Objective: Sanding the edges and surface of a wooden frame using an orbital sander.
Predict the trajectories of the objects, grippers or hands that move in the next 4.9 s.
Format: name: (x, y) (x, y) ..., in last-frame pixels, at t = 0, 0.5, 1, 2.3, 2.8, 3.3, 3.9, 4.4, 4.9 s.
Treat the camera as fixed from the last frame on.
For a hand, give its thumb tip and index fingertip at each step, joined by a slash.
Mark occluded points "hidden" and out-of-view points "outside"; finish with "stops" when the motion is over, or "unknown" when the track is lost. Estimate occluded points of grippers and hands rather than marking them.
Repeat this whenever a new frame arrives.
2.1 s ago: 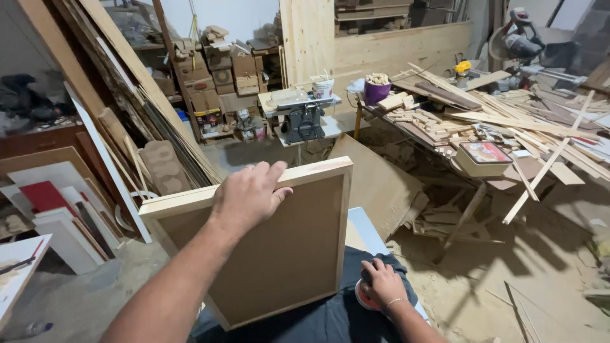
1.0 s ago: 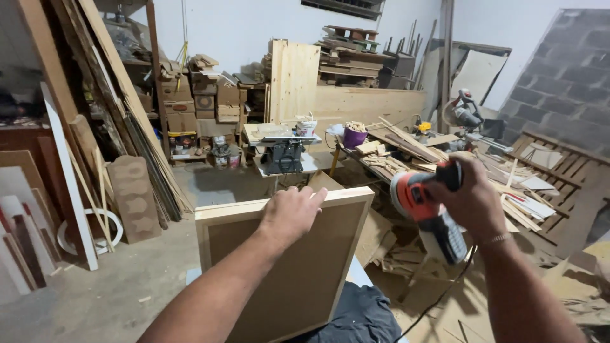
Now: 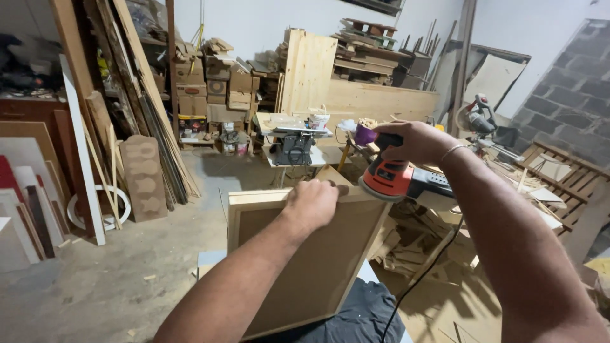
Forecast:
wooden frame with brown backing board: (301, 264) (302, 262) (307, 264) (287, 271) (271, 282) (271, 275) (267, 272) (273, 282) (290, 301)
orange and black orbital sander: (393, 173) (384, 172) (381, 173) (309, 181) (261, 182) (268, 182) (237, 178) (244, 186) (273, 191)
left hand: (325, 200)/(326, 205) (322, 197)/(322, 205) (317, 206)/(316, 212) (255, 215)/(244, 221) (250, 222)/(241, 223) (251, 218)/(238, 222) (249, 218)/(239, 223) (256, 226)/(241, 227) (261, 237)/(242, 230)
right hand: (383, 160)/(377, 132) (375, 164)/(371, 132) (371, 163)/(366, 131) (298, 170)/(288, 132) (246, 173)/(236, 131) (260, 170)/(247, 131) (225, 169)/(213, 127) (236, 176)/(221, 136) (265, 184)/(247, 144)

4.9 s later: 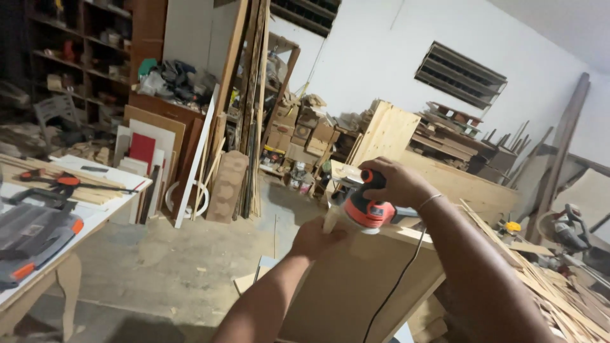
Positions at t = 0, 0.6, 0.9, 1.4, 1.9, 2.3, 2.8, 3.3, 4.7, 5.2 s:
orange and black orbital sander: (370, 206) (364, 210) (357, 208) (362, 211) (393, 219) (365, 212) (354, 210) (393, 219) (357, 207) (403, 218)
left hand: (352, 235)/(333, 230) (345, 241)/(338, 239) (348, 241)/(345, 238) (351, 242)/(337, 238) (351, 245)/(337, 241) (345, 243)/(333, 242) (345, 242)/(334, 241) (348, 244)/(331, 242) (347, 240)/(336, 235) (349, 240)/(337, 218)
right hand: (366, 198)/(361, 168) (352, 194)/(350, 170) (346, 190)/(344, 169) (350, 198)/(354, 170) (383, 208)/(386, 180) (354, 200)/(357, 173) (342, 198)/(345, 170) (382, 207)/(386, 181) (346, 192)/(347, 165) (394, 204)/(395, 179)

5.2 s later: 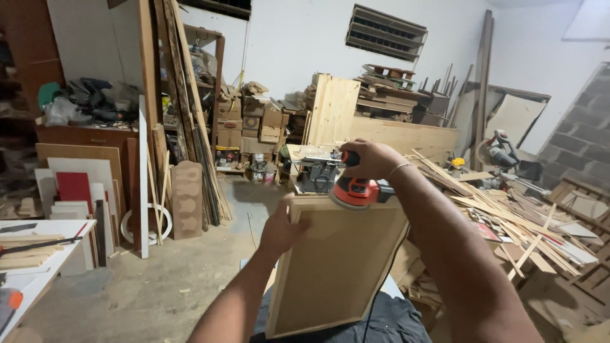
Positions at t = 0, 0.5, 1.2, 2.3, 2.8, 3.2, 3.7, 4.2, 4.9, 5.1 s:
orange and black orbital sander: (356, 185) (368, 187) (391, 186) (403, 189) (414, 189) (421, 191) (417, 191) (384, 188) (401, 187) (412, 188)
left hand: (312, 221)/(296, 203) (312, 187)/(311, 194) (344, 195)/(316, 199) (352, 206)/(318, 208) (352, 204)/(318, 208) (349, 205)/(316, 207) (343, 211)/(321, 207) (345, 212)/(317, 208) (342, 210)/(321, 206) (343, 213)/(322, 207)
right hand: (345, 175)/(341, 151) (357, 175)/(353, 151) (375, 176)/(378, 155) (395, 183)/(393, 156) (406, 184)/(404, 156) (412, 184)/(411, 156) (407, 183)/(407, 157) (372, 180)/(371, 153) (392, 180)/(392, 153) (401, 180)/(403, 155)

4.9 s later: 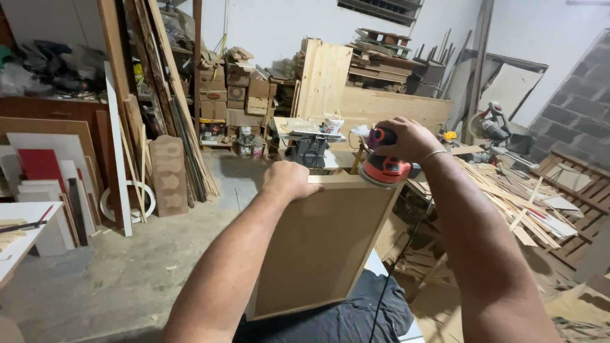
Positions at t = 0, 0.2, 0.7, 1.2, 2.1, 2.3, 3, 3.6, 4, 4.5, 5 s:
orange and black orbital sander: (386, 162) (397, 163) (409, 165) (408, 165) (377, 162) (366, 163) (378, 163) (390, 163) (364, 164) (360, 162) (398, 163)
right hand: (376, 155)/(377, 126) (386, 155)/(389, 128) (396, 155)/(400, 130) (396, 154)/(400, 128) (364, 153)/(365, 124) (357, 154)/(356, 125) (369, 155)/(369, 126) (378, 154)/(381, 126) (353, 155)/(352, 125) (351, 155)/(348, 123) (387, 154)/(389, 127)

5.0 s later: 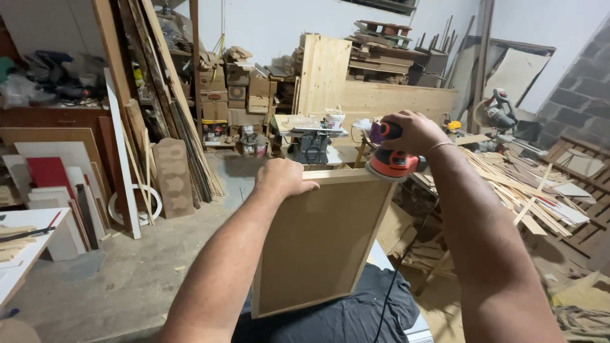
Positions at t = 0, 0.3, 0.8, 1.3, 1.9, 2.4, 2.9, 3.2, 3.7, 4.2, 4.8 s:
orange and black orbital sander: (394, 157) (400, 157) (379, 156) (346, 159) (376, 157) (402, 156) (399, 157) (389, 158) (359, 159) (341, 157) (331, 156)
left hand: (314, 188)/(294, 180) (315, 189)/(295, 181) (313, 186)/(296, 180) (316, 190)/(296, 184) (312, 185)/(292, 178) (313, 187)/(294, 179) (314, 186)/(295, 178) (313, 185)/(294, 178) (292, 173)/(286, 179) (297, 186)/(283, 177) (275, 188)/(269, 177)
right hand: (382, 148)/(383, 121) (387, 148)/(390, 122) (368, 149)/(367, 121) (337, 150)/(333, 118) (365, 149)/(364, 120) (388, 147)/(392, 120) (386, 148)/(388, 121) (377, 149)/(379, 120) (348, 150)/(345, 119) (329, 150)/(326, 118) (320, 148)/(317, 117)

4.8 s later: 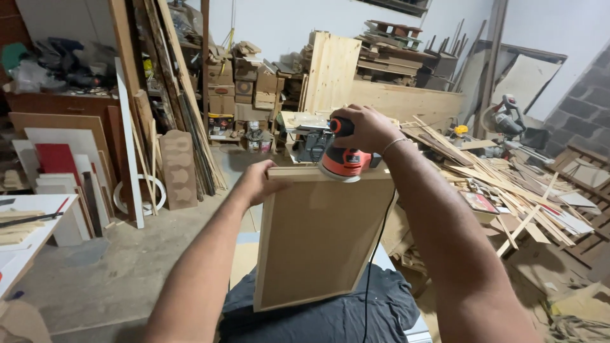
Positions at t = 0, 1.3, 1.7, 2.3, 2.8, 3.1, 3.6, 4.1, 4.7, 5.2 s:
orange and black orbital sander: (345, 156) (362, 158) (384, 155) (325, 156) (293, 158) (330, 157) (394, 154) (415, 155) (388, 152) (341, 152)
left hand: (288, 186)/(282, 175) (288, 195)/(281, 186) (278, 195)/(274, 183) (290, 191)/(279, 186) (289, 189)/(282, 183) (289, 193)/(282, 186) (290, 193)/(283, 184) (289, 198)/(281, 187) (287, 197)/(280, 185) (289, 190)/(281, 182)
right hand: (335, 148)/(333, 116) (350, 150)/(350, 119) (371, 146)/(373, 118) (313, 145)/(312, 114) (280, 148)/(276, 112) (320, 150)/(316, 115) (382, 145)/(382, 118) (403, 146)/(405, 120) (375, 142)/(376, 116) (328, 143)/(326, 113)

